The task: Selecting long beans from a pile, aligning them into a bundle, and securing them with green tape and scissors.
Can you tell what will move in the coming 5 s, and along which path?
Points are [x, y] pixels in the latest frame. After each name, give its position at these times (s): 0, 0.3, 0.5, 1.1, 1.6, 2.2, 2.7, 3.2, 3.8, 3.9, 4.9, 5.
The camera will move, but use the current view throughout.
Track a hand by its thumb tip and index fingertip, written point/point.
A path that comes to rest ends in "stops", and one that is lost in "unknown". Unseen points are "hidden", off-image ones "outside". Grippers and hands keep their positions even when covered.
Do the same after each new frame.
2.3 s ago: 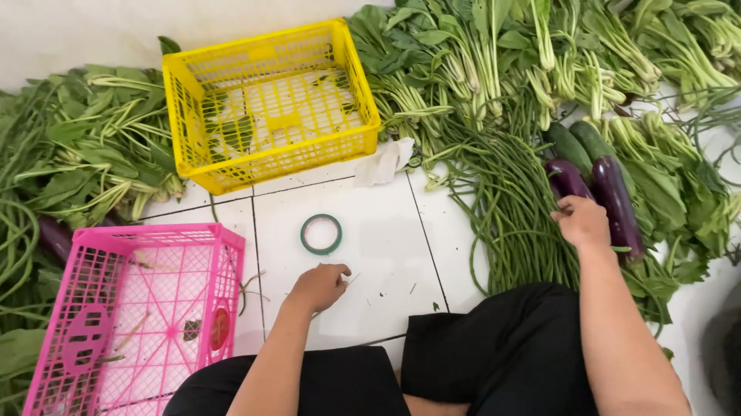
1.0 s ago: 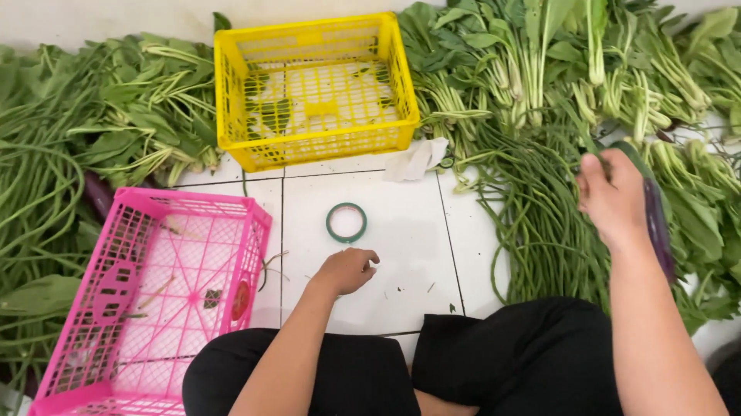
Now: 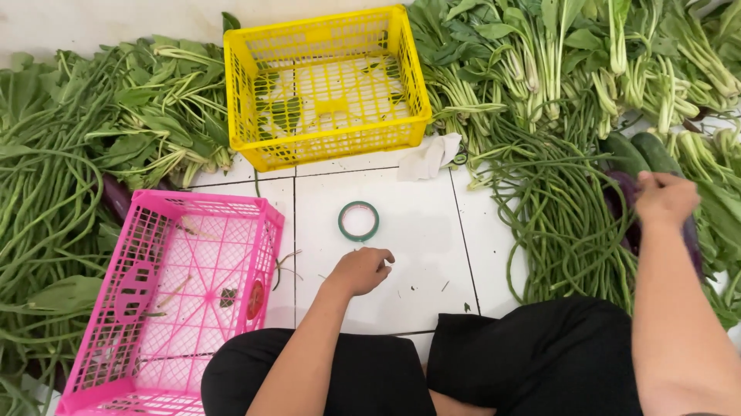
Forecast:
long bean: [634, 196] [594, 199] [561, 201] [412, 211] [418, 249] stops
long bean: hidden hidden hidden hidden hidden [586, 201] [412, 244] [429, 251] stops
long bean: hidden hidden hidden hidden hidden hidden hidden hidden [545, 242] [544, 239] [435, 242] [439, 236]
left hand: [382, 269]/[388, 265] [381, 270]/[386, 265] [380, 271]/[385, 266] [375, 271]/[380, 265] [377, 271]/[383, 265] [376, 273]/[382, 267] [371, 272]/[376, 266] [375, 273]/[380, 268] [362, 273]/[366, 267] [360, 273]/[365, 268] [376, 272]/[380, 267] [376, 271]/[380, 266]
right hand: [645, 176]/[651, 180] outside [666, 131]/[670, 127] [428, 234]/[427, 230] [489, 218]/[488, 217] [591, 206]/[592, 211] [437, 257]/[433, 251] [523, 222]/[528, 221] [495, 222]/[507, 222] [492, 220]/[503, 219] [442, 246]/[449, 250] [448, 244]/[454, 249]

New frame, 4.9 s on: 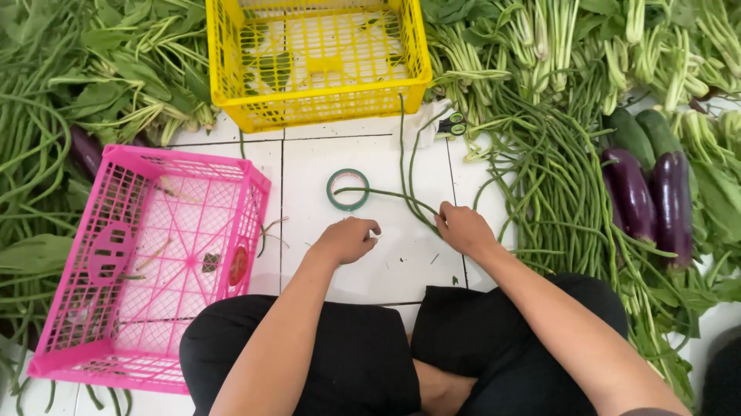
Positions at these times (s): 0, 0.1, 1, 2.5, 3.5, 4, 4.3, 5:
long bean: hidden hidden [527, 206] [415, 241] stops
long bean: hidden hidden hidden [506, 176] [456, 240] [456, 240] [456, 240] hidden
long bean: hidden hidden hidden hidden hidden hidden [515, 211] [641, 110]
right hand: [439, 217]/[446, 221] [445, 214]/[451, 220] [528, 200]/[536, 213] [508, 172]/[502, 181] [464, 224]/[468, 217] [516, 211]/[519, 206] [518, 211]/[523, 208] [634, 127]/[647, 123]

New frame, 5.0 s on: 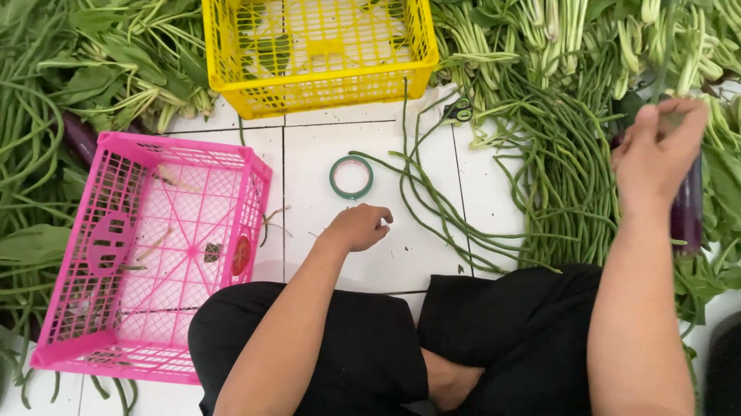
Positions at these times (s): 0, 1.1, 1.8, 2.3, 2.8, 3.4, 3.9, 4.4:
long bean: [660, 92] [452, 218] hidden hidden hidden hidden hidden hidden
long bean: hidden [522, 188] [565, 163] [620, 101] [430, 142] [395, 241] [406, 219] hidden
left hand: [380, 228]/[385, 223] [376, 229]/[380, 225] [376, 227]/[381, 222] [379, 230]/[383, 225] [378, 229]/[384, 224] [379, 226]/[384, 221] [386, 238]/[388, 226] [440, 219]/[435, 201]
right hand: [650, 111]/[665, 107] [529, 192]/[524, 194] [565, 166]/[571, 167] outside/[628, 21] [429, 135]/[432, 138] [468, 234]/[450, 225] [476, 240]/[479, 233] [429, 251]/[447, 205]

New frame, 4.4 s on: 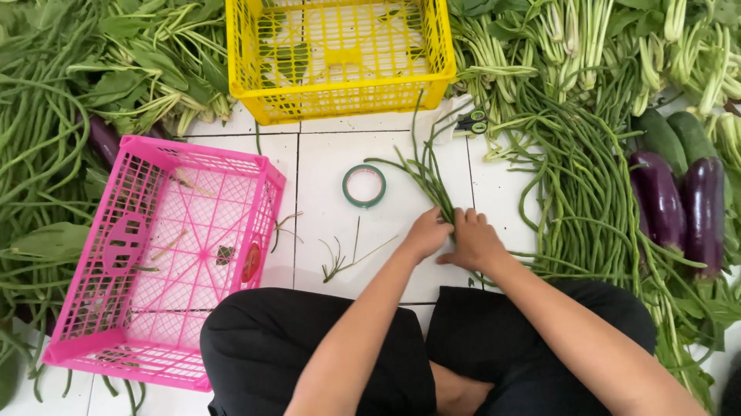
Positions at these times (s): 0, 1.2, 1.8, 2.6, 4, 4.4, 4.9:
green tape roll: [364, 185] [364, 185] [364, 185] [395, 215] [415, 203] [412, 205] [405, 209]
bundle of long beans: [446, 209] [452, 211] [444, 203] [480, 210] stops
left hand: [452, 229]/[447, 211] [445, 223]/[437, 209] [380, 209]/[386, 202] [392, 218]/[398, 214] [397, 198]/[391, 213] [397, 200]/[388, 216] [395, 196]/[394, 212]
right hand: [440, 261]/[459, 216] [453, 226]/[457, 222] [449, 218]/[453, 198] [410, 214]/[401, 205] [418, 214]/[413, 198] stops

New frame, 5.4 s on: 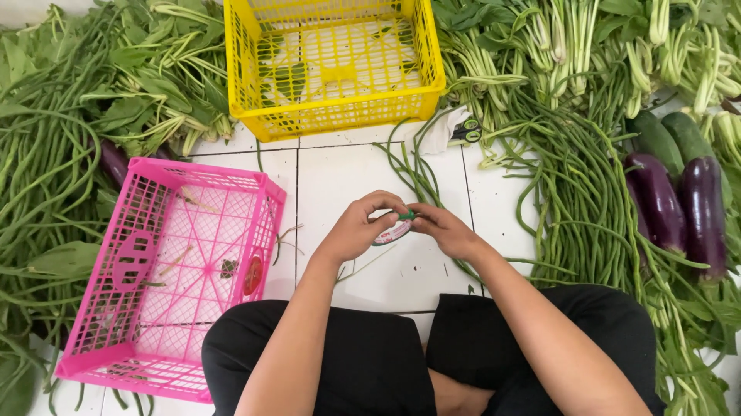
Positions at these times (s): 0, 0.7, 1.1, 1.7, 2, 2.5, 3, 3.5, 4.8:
green tape roll: [393, 228] [393, 233] [389, 229] [394, 232] [396, 228] [398, 227] [389, 235] [380, 239] [378, 239]
left hand: [395, 217]/[403, 214] [396, 219]/[404, 216] [395, 226]/[404, 221] [398, 236]/[404, 228] [400, 237]/[400, 220] [404, 227]/[410, 213] [409, 227]/[406, 229] [401, 224]/[399, 229] [401, 230]/[407, 228]
right hand: [415, 219]/[401, 210] [413, 222]/[403, 213] [429, 203]/[424, 192] [409, 226]/[405, 216] [413, 231]/[409, 218] [421, 221]/[415, 206] [423, 218]/[420, 200] [421, 212]/[419, 196] [476, 144]/[471, 136]

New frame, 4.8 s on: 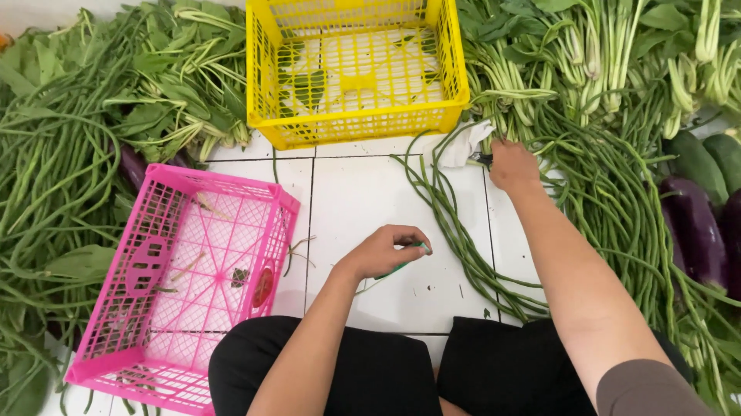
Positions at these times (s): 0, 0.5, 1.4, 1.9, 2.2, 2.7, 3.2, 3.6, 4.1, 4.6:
green tape roll: [397, 260] [401, 261] [405, 269] [404, 274] [404, 276] [403, 275] stops
black-handled scissors: [485, 158] [489, 185] [445, 252] [445, 256] [443, 256] [441, 253] [456, 231] [453, 229] [471, 240] [462, 278]
left hand: [422, 253]/[429, 251] [428, 256]/[433, 244] [434, 239]/[431, 229] [439, 249]/[434, 236] [437, 249]/[434, 238] [436, 252]/[434, 240] [428, 261]/[426, 260] [431, 261]/[424, 269] [424, 246]/[426, 251] [428, 242]/[431, 240]
right hand: [502, 159]/[497, 149] [481, 201]/[483, 181] [422, 267]/[439, 247] [428, 274]/[433, 251] [427, 270]/[430, 248] [430, 271]/[430, 252] [444, 252]/[449, 230] [443, 251]/[446, 232] [452, 250]/[461, 235] [446, 293]/[469, 292]

